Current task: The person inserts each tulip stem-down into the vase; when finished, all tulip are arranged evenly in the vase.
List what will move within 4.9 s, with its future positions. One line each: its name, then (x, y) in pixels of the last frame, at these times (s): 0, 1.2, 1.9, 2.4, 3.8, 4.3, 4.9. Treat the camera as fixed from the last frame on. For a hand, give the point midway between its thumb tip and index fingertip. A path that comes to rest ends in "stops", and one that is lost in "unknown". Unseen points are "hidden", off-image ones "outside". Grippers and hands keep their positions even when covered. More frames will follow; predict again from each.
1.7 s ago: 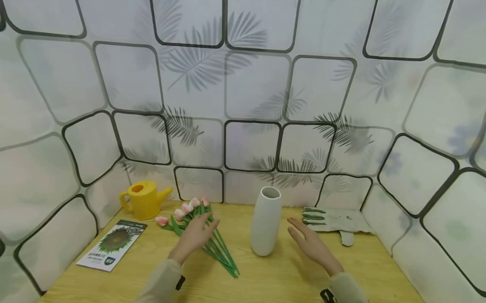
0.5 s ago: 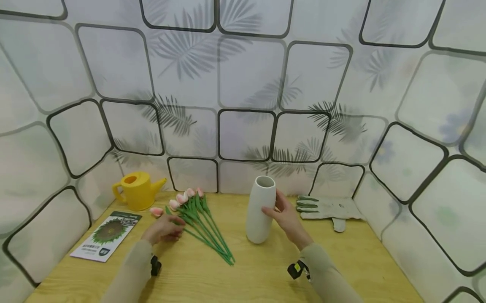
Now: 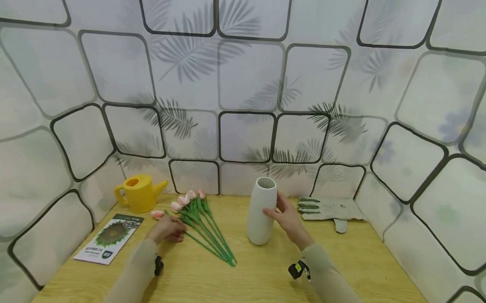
pink tulip with green stem: (183, 231) (186, 218) (192, 195) (197, 179) (224, 142) (240, 144) (258, 158)
left hand: (187, 228) (186, 208) (195, 190) (198, 174) (228, 143) (244, 150) (259, 162)

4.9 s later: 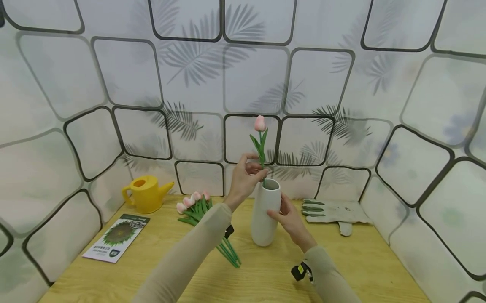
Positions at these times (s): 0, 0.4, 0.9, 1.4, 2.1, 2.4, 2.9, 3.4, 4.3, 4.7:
pink tulip with green stem: (262, 160) (270, 164) (274, 171) (277, 182) stops
pink tulip stem with two blooms: (194, 219) (194, 219) (194, 219) (194, 219) (194, 219) (194, 219) (194, 219) (194, 219) (194, 219) (203, 228)
left hand: (263, 164) (270, 167) (273, 175) (274, 179) (266, 177) (256, 185) (234, 195) (218, 198) (204, 215) (205, 218)

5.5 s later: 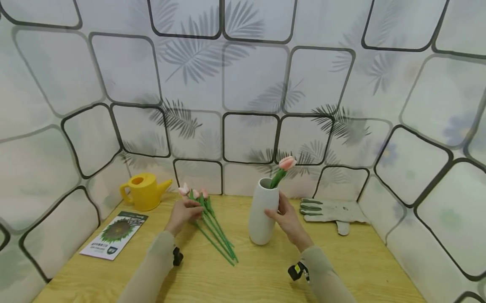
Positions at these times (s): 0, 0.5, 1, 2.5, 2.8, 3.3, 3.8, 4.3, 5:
pink tulip stem with two blooms: (203, 215) (205, 197) (205, 183) (219, 142) (230, 140) (248, 146) (259, 156) (267, 168) (270, 179)
left hand: (202, 207) (205, 188) (205, 176) (222, 137) (234, 136) (252, 147) (262, 160) (267, 169) (266, 177)

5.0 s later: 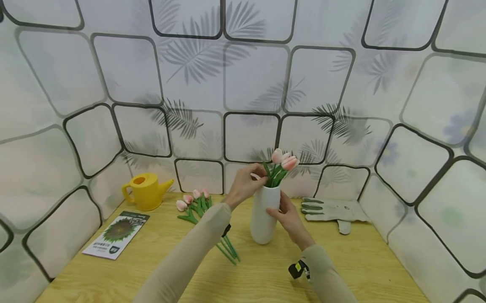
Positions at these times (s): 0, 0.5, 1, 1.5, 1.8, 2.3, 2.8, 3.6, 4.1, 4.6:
pale pink tulip with green stem: (196, 224) (196, 224) (196, 224) (196, 224) (196, 224) (196, 224) (196, 224) (199, 234) (204, 229) (205, 217)
left hand: (267, 176) (262, 176) (241, 184) (222, 199) (213, 202) (203, 214) (201, 219) (201, 222) (202, 218) (204, 207)

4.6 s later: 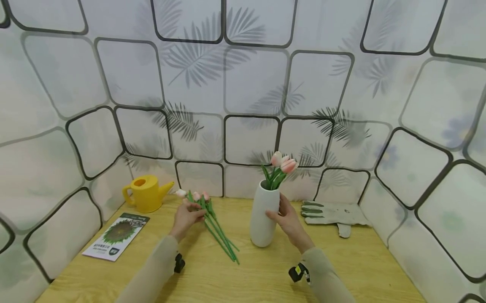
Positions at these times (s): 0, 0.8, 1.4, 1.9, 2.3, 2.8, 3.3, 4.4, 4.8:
pale pink tulip with green stem: (204, 215) (208, 192) (211, 167) (217, 153) (224, 146) (237, 143) (245, 151) (262, 167) (265, 171)
left hand: (204, 209) (206, 186) (210, 161) (216, 148) (226, 142) (241, 142) (249, 151) (263, 172) (264, 175)

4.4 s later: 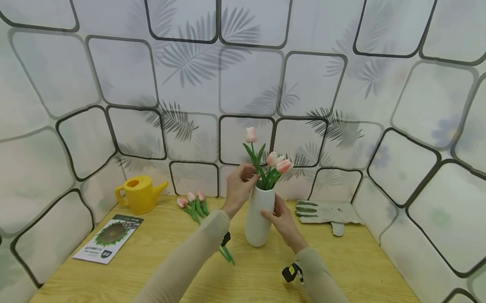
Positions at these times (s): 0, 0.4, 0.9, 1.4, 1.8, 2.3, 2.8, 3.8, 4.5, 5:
pale pink tulip with green stem: (257, 167) (260, 171) (260, 173) (262, 176) stops
left hand: (259, 172) (259, 175) (259, 174) (258, 173) (257, 167) (257, 168) (248, 175) (221, 189) (206, 197) (198, 207)

